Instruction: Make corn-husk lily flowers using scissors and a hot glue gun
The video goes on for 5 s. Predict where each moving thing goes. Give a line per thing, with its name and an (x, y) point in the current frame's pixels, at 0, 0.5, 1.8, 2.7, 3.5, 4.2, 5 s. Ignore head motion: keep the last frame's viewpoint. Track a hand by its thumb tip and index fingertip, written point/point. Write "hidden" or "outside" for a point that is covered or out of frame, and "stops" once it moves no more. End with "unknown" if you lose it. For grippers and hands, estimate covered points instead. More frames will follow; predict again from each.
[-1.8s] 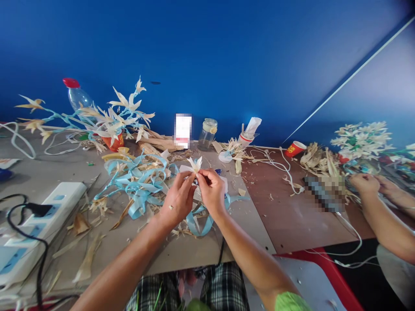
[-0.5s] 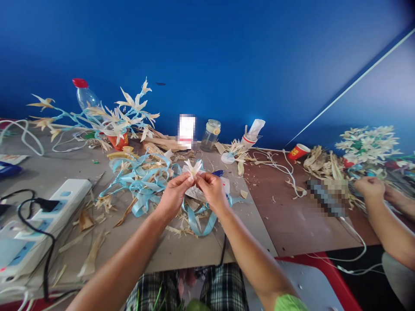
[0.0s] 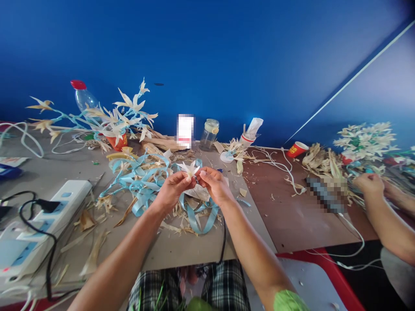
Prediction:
white corn-husk lily flower: (191, 171) (192, 172) (192, 177) (193, 179) (192, 173) (192, 180) (186, 167)
left hand: (193, 179)/(191, 182) (193, 180)/(194, 184) (190, 186)/(191, 191) (190, 188)/(194, 192) (189, 184)/(192, 188) (192, 186)/(194, 190) (186, 177)/(185, 179)
right hand: (201, 172)/(198, 176) (200, 172)/(200, 180) (198, 168)/(190, 176) (198, 169)/(201, 174) (202, 167)/(202, 172) (197, 166)/(195, 166) (191, 181)/(194, 165)

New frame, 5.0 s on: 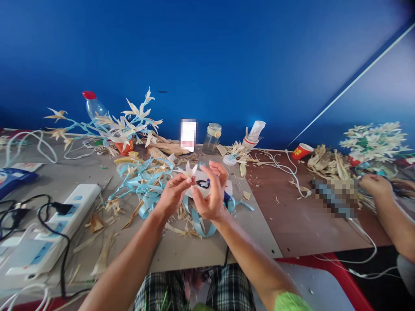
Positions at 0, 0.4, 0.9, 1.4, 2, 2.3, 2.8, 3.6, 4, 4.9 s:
white corn-husk lily flower: (191, 171) (182, 168) (184, 170) (183, 172) (183, 173) (185, 171) (189, 167) (171, 163) (157, 159) (163, 159)
broad dried corn husk sheet: (205, 197) (205, 197) (205, 197) (205, 197) (205, 197) (205, 197) (205, 197) (205, 197) (205, 197) (209, 162)
left hand: (191, 181)/(190, 183) (185, 177)/(184, 178) (189, 180)/(189, 179) (188, 182)/(189, 180) (189, 182)/(189, 182) (188, 180)/(188, 179) (189, 180)/(190, 175) (178, 171)/(178, 169) (164, 166)/(162, 167) (164, 167)/(164, 168)
right hand: (196, 185)/(198, 169) (189, 184)/(188, 181) (191, 182)/(187, 183) (191, 183)/(185, 183) (191, 184)/(186, 187) (193, 182)/(188, 182) (198, 178)/(192, 179) (192, 187)/(187, 184) (175, 208)/(175, 206) (218, 165)/(213, 162)

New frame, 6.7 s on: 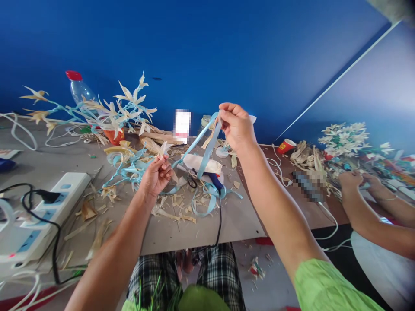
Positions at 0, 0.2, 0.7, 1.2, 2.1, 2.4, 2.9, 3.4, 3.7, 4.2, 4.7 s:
white corn-husk lily flower: (162, 150) (162, 150) (164, 151) (164, 151) (167, 152) (172, 155) (181, 157) (182, 158) (173, 154) (181, 157) (176, 155)
long light-blue ribbon: (211, 143) (202, 155) (211, 199) (231, 181) (229, 163) (212, 187) (206, 188) (205, 188) (207, 165) (209, 172) (220, 175)
left hand: (167, 159)/(166, 158) (167, 158)/(166, 158) (169, 160)/(169, 159) (169, 160)/(169, 159) (171, 160)/(171, 160) (176, 162)/(177, 162) (181, 166)/(185, 161) (182, 166)/(181, 167) (176, 162)/(174, 162) (180, 164)/(178, 165) (178, 163)/(175, 165)
right hand: (220, 109)/(218, 103) (208, 139)/(203, 134) (231, 194)/(228, 188) (280, 145)/(268, 151) (268, 98)/(248, 101) (209, 150)/(206, 148) (204, 157)/(205, 154) (203, 159)/(204, 156) (212, 157)/(212, 152) (214, 171)/(214, 174) (232, 156)/(227, 156)

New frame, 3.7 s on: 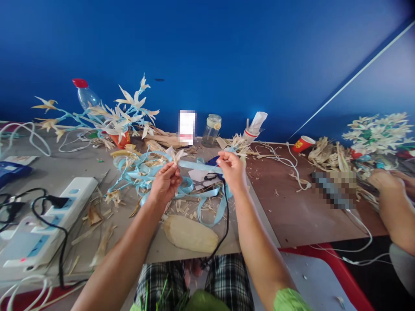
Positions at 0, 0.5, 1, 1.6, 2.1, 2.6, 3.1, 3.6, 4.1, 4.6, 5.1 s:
white corn-husk lily flower: (176, 157) (184, 160) (179, 159) (186, 162) (188, 164) (188, 164) (183, 160) (167, 157) (179, 160) stops
long light-blue ribbon: (211, 169) (214, 176) (226, 180) (218, 195) (216, 195) (215, 195) (221, 189) (228, 188) (221, 202) (209, 202) (208, 203)
blue hot glue gun: (213, 162) (213, 162) (213, 162) (213, 162) (214, 168) (213, 164) (248, 139) (321, 128) (246, 160) (215, 179) (209, 181)
left hand: (179, 166)/(177, 165) (183, 168)/(182, 169) (181, 167)/(178, 169) (185, 171)/(182, 174) (187, 173)/(184, 175) (186, 172)/(183, 174) (183, 170)/(180, 171) (172, 165)/(168, 168) (182, 168)/(177, 171) (183, 169)/(180, 169) (183, 170)/(179, 167)
right hand: (218, 160)/(218, 154) (220, 174)/(220, 178) (240, 158)/(234, 157) (224, 181)/(222, 174) (219, 158)/(218, 160) (214, 174)/(216, 166) (245, 145)/(242, 144) (332, 110)/(324, 113) (231, 160)/(228, 158) (205, 184)/(202, 183) (201, 184)/(202, 184)

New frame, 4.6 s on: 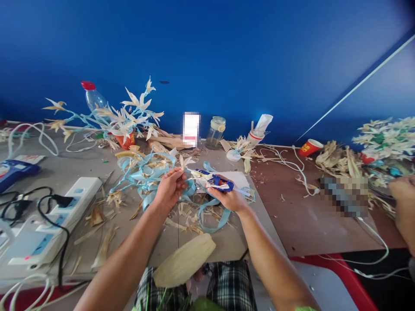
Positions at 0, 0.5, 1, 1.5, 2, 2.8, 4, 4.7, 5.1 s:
white corn-husk lily flower: (185, 162) (185, 163) (186, 163) (186, 163) (187, 163) (187, 163) (195, 168) (198, 166) (199, 165)
long light-blue ribbon: (213, 206) (212, 207) (210, 207) (211, 206) (211, 206) (218, 203) (216, 206) (205, 215) (206, 210)
blue hot glue gun: (219, 182) (213, 184) (213, 183) (213, 183) (213, 183) (237, 169) (233, 179) stops
left hand: (186, 171)/(183, 171) (187, 172)/(183, 169) (187, 172)/(183, 169) (187, 173)/(184, 170) (187, 173)/(184, 170) (187, 173)/(185, 169) (194, 176)/(193, 173) (194, 177)/(196, 170) (195, 173)/(198, 172)
right hand: (209, 187)/(206, 186) (204, 187)/(205, 186) (204, 188)/(205, 184) (204, 188)/(204, 186) (204, 188)/(205, 184) (226, 171)/(226, 168) (199, 175)/(198, 170) (197, 169)/(198, 175) (202, 166)/(201, 173)

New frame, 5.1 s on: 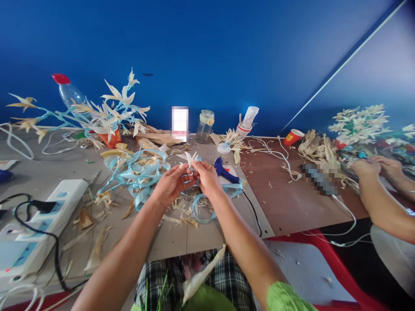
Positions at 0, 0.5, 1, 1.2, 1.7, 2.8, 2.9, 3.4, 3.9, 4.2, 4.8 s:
white corn-husk lily flower: (190, 160) (185, 163) (182, 164) stops
right hand: (193, 161)/(193, 168) (187, 166)/(185, 170) (186, 168)/(185, 172) (187, 170)/(184, 174) (186, 174)/(185, 176) (185, 174)/(186, 177) (186, 173)/(187, 177) (185, 175)/(186, 176) stops

